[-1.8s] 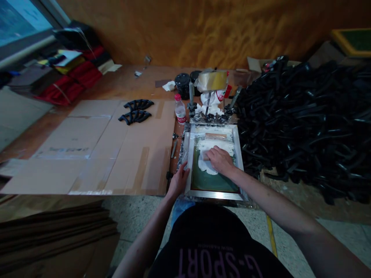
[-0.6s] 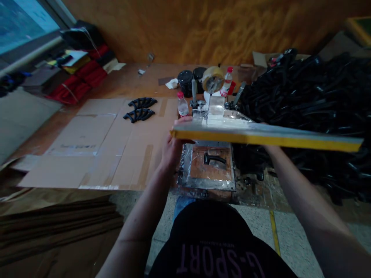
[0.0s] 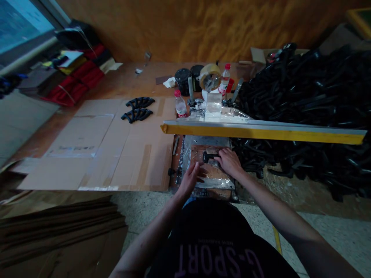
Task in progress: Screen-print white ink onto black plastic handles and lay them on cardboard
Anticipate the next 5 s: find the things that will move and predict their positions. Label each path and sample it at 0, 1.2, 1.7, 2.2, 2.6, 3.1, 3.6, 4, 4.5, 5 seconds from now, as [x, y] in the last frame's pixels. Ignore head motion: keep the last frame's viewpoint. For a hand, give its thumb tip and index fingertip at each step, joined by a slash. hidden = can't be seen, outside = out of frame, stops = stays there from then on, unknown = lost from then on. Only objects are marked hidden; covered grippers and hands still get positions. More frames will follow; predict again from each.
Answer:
black plastic handle: [211, 157] hidden hidden hidden [203, 164] [195, 180] [191, 178] [192, 176] [218, 177] hidden
white tissue: hidden hidden hidden [242, 108] [225, 130] [200, 163] [197, 166] [197, 154] [255, 158] [260, 167]
right hand: [215, 158]/[219, 157] [231, 111]/[228, 110] [226, 109]/[225, 109] [248, 108]/[245, 108] [271, 136]/[268, 138] [199, 172]/[198, 170] [195, 170]/[197, 170] [196, 157]/[199, 158] [267, 156]/[270, 157] [270, 167]/[276, 157]

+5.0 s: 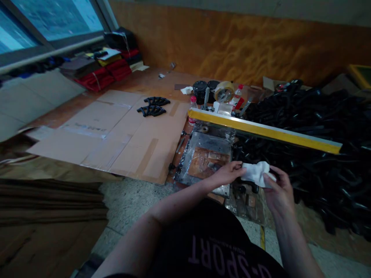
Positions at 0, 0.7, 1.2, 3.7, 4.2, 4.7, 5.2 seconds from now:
aluminium screen-printing frame with green mesh: [243, 124] [243, 124] [243, 124] [226, 145] [225, 146] [226, 148] [231, 137]
small ink squeegee: [224, 110] [224, 110] [224, 110] [224, 110] [216, 125] [224, 130] [227, 109]
white tissue: [257, 174] [220, 163] [223, 165] hidden hidden hidden hidden
left hand: [247, 170]/[245, 164] [212, 160]/[209, 150] [219, 166]/[219, 162] [195, 166]/[196, 160] [195, 168]/[196, 162] [194, 168]/[195, 163] [199, 145]/[200, 143]
right hand: [265, 175]/[272, 168] [230, 163]/[235, 153] [225, 164]/[230, 153] [263, 143]/[263, 142] [216, 132]/[219, 129] [222, 144]/[225, 140] [261, 117]/[259, 115]

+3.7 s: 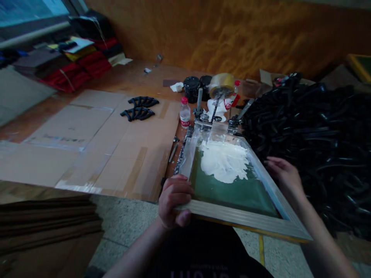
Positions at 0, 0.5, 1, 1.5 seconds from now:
aluminium screen-printing frame with green mesh: [229, 176] [227, 176] [228, 179] [236, 171]
small ink squeegee: [219, 133] [212, 137] [225, 159] [230, 137]
left hand: [189, 212]/[190, 200] [189, 214]/[190, 202] [188, 213]/[189, 202] [193, 195]/[195, 185]
right hand: [267, 154]/[267, 151] [213, 145]/[216, 140] [223, 167]/[225, 160] [265, 126]/[263, 122]

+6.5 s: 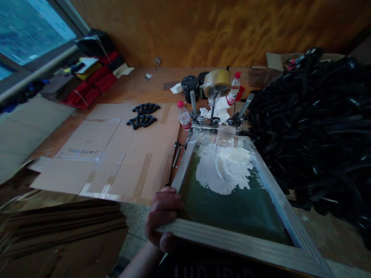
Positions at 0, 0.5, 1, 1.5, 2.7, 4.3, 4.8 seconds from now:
aluminium screen-printing frame with green mesh: [229, 184] [231, 183] [243, 173] [238, 165] stops
white tissue: hidden hidden hidden [208, 201] [207, 183] hidden hidden
left hand: [169, 231]/[176, 219] [168, 232]/[175, 219] [148, 198]/[167, 183] [179, 179]/[182, 170] [205, 175]/[203, 169] [181, 178]/[180, 176] unknown

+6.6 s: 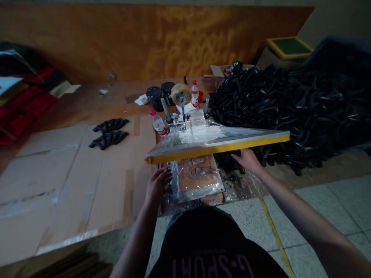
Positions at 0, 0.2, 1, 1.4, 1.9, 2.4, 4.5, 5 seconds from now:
aluminium screen-printing frame with green mesh: [209, 139] [209, 139] [207, 166] [203, 166] [203, 167] [201, 165] [213, 132] [213, 133]
small ink squeegee: [198, 120] [198, 120] [198, 120] [201, 152] [194, 161] [193, 163] [191, 120] [191, 120]
black plastic handle: [237, 154] [202, 167] hidden hidden hidden hidden [148, 186] [146, 189]
left hand: [169, 170]/[168, 169] [168, 161]/[167, 160] [173, 174]/[176, 170] [180, 181]/[175, 173] [180, 181]/[176, 174] [181, 181]/[177, 174] [156, 186]/[151, 193] [153, 146]/[168, 145]
right hand: [232, 155]/[230, 150] [209, 164]/[202, 163] unknown

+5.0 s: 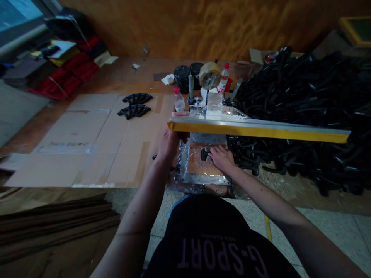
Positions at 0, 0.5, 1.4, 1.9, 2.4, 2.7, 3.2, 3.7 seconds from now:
aluminium screen-printing frame with green mesh: [235, 124] [214, 156] [214, 154] [218, 155] [233, 122] [233, 122] [233, 122] [233, 128]
small ink squeegee: [214, 103] [213, 132] [209, 155] [216, 123] [215, 104] stops
black plastic handle: [208, 155] hidden hidden hidden [211, 154] [177, 161] [150, 162] [150, 159]
black plastic handle: hidden hidden hidden hidden hidden hidden [241, 147] [208, 155]
left hand: [173, 117]/[187, 122] [189, 162]/[186, 153] [190, 163]/[188, 156] [184, 154]/[187, 149] [194, 142]/[200, 144] [179, 162]/[184, 168] [158, 168]/[157, 170] [174, 119]/[188, 122]
right hand: [208, 155]/[210, 154] [221, 135]/[224, 123] [214, 159]/[213, 161] [221, 122]/[222, 110] [215, 157]/[218, 156] [216, 159]/[214, 160] [241, 150]/[243, 145] [211, 160]/[208, 154]

